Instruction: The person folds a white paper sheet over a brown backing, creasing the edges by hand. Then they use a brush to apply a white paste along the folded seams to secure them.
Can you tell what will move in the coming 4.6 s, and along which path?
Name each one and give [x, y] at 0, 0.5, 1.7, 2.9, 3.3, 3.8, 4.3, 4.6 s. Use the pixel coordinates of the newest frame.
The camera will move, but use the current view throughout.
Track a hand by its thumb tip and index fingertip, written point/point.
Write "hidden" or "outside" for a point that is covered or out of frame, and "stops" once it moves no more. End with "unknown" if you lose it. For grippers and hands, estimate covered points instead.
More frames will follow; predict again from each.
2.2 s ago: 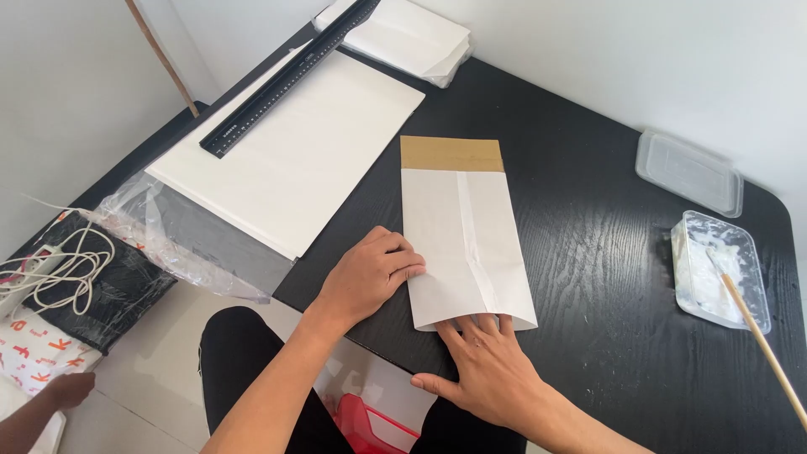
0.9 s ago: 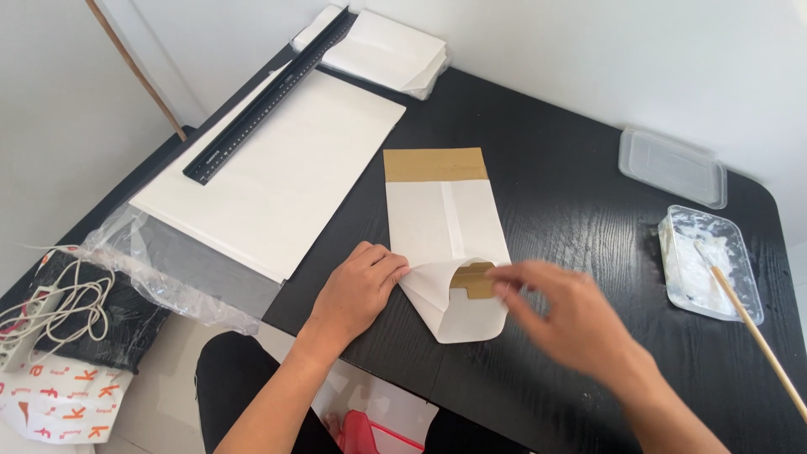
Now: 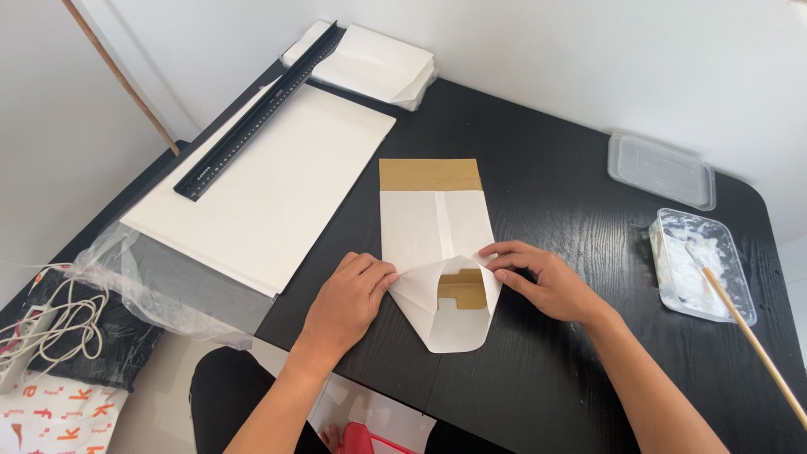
left hand: [395, 273]/[393, 279] [398, 278]/[394, 286] [398, 277]/[395, 286] [396, 274]/[395, 281] [391, 270]/[393, 272] [386, 263]/[389, 262] [414, 218]/[445, 215] [425, 240]/[453, 233]
right hand: [496, 269]/[482, 269] [498, 265]/[470, 280] [504, 282]/[498, 276] [503, 278]/[498, 275] [499, 273]/[498, 272] [495, 265]/[492, 255] [494, 267]/[487, 259] [494, 267]/[484, 261]

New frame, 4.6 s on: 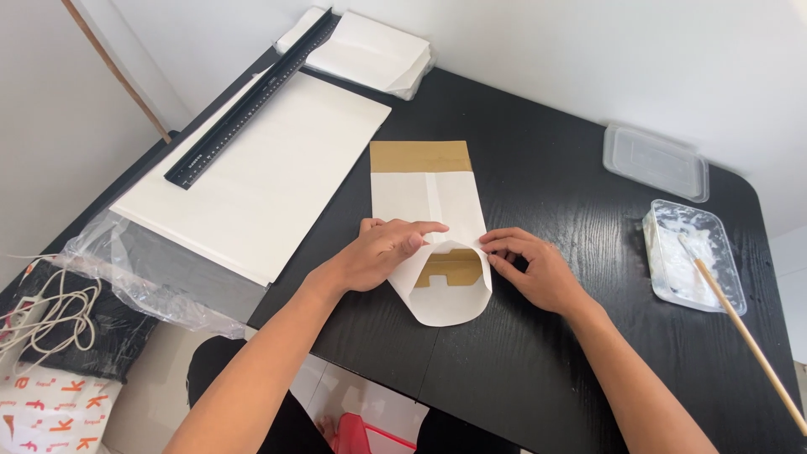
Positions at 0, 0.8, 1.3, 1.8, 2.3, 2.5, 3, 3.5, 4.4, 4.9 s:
left hand: [422, 229]/[450, 223] [401, 245]/[406, 244] [392, 249]/[393, 257] [387, 246]/[389, 248] stops
right hand: [490, 258]/[481, 252] [485, 257]/[480, 256] [487, 255]/[488, 254] [488, 255]/[483, 252] [488, 258]/[482, 254] [488, 259]/[480, 255] [494, 269]/[480, 259] [503, 309]/[467, 293] [386, 312]/[386, 281] [424, 343]/[427, 318]

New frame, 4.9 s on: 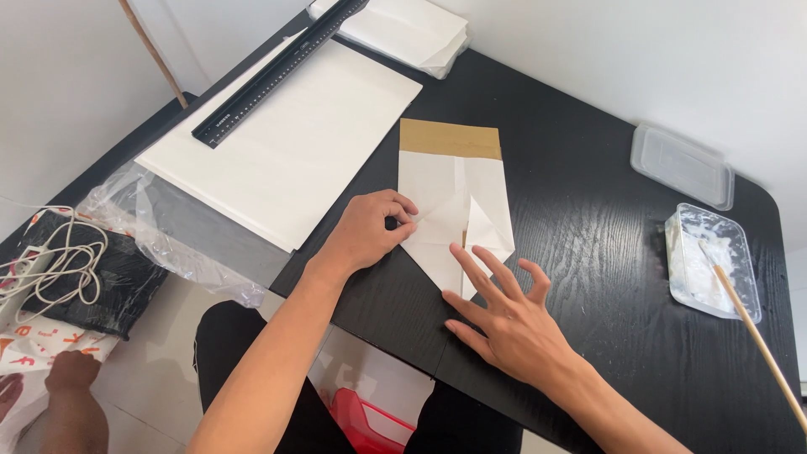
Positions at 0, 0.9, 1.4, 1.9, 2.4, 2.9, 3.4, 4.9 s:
left hand: [413, 223]/[412, 230] [415, 223]/[415, 221] [478, 202]/[474, 181] [474, 184]/[475, 177] [477, 185]/[481, 174] [434, 204]/[435, 197] [473, 207]/[469, 177] [472, 183]/[485, 179]
right hand: [447, 323]/[450, 300] [503, 221]/[491, 219] [498, 230]/[492, 222] stops

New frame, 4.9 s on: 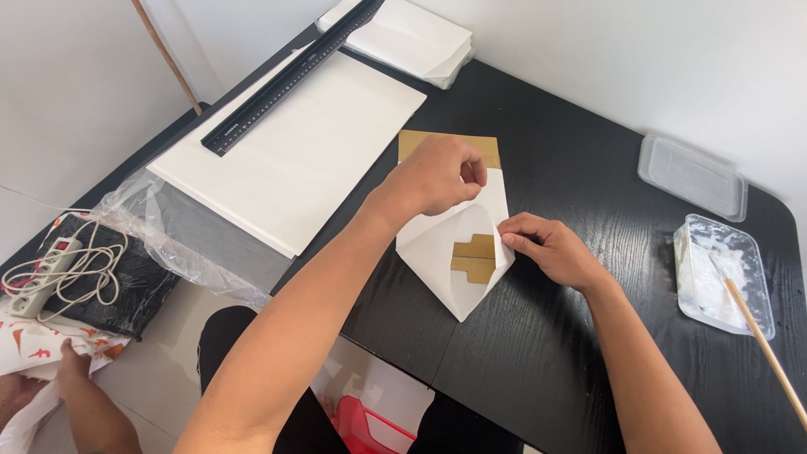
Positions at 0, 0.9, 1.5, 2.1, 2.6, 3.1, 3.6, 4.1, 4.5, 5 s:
left hand: [470, 190]/[483, 187] [475, 184]/[482, 178] [493, 222]/[495, 219] [497, 225]/[491, 219] [495, 229]/[488, 222] [480, 200]/[483, 196] [480, 165]/[473, 177] [409, 238]/[411, 237] stops
right hand: [501, 235]/[490, 233] [497, 239]/[492, 234] [500, 239]/[497, 241] [499, 239]/[495, 241] [499, 239]/[493, 241] [500, 238]/[493, 236] [499, 239]/[493, 235] [502, 243]/[498, 236] [506, 218]/[504, 208] [420, 231]/[418, 224]

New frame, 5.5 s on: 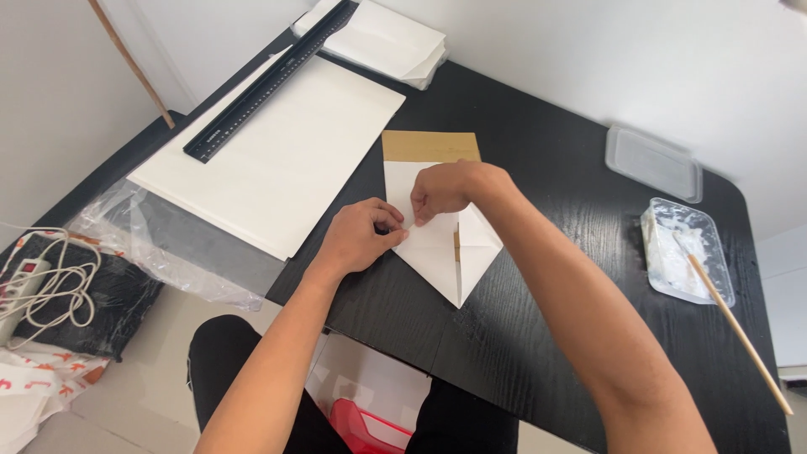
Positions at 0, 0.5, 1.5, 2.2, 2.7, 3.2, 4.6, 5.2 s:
left hand: [404, 237]/[403, 233] [403, 236]/[404, 235] [408, 232]/[403, 231] [405, 228]/[408, 226] [394, 249]/[400, 241] [432, 325]/[420, 284] [401, 228]/[403, 226] [401, 229]/[404, 227]
right hand: [417, 223]/[415, 219] [436, 196]/[441, 191] [461, 200]/[456, 199] [497, 253]/[489, 248] [501, 258]/[489, 251] [504, 257]/[490, 250] [509, 281]/[487, 261] [485, 308]/[449, 306]

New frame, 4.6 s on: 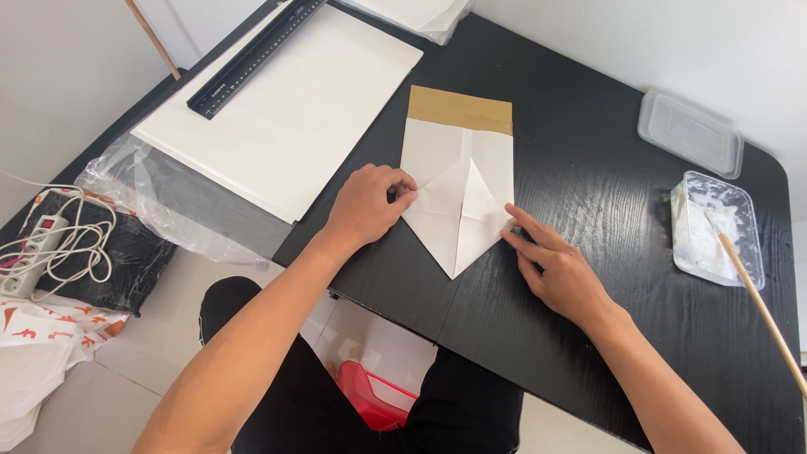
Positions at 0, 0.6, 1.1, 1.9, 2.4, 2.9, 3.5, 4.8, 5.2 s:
left hand: [410, 194]/[413, 192] [410, 195]/[413, 193] [411, 199]/[414, 196] [501, 158]/[505, 158] [437, 158]/[433, 165] [412, 201]/[411, 200] stops
right hand: [522, 254]/[500, 232] [495, 280]/[457, 277] [489, 288]/[446, 289] [517, 251]/[499, 231] [516, 250]/[495, 231] [510, 233]/[500, 223] [422, 197]/[422, 192] [501, 209]/[500, 210] [485, 194]/[483, 193]

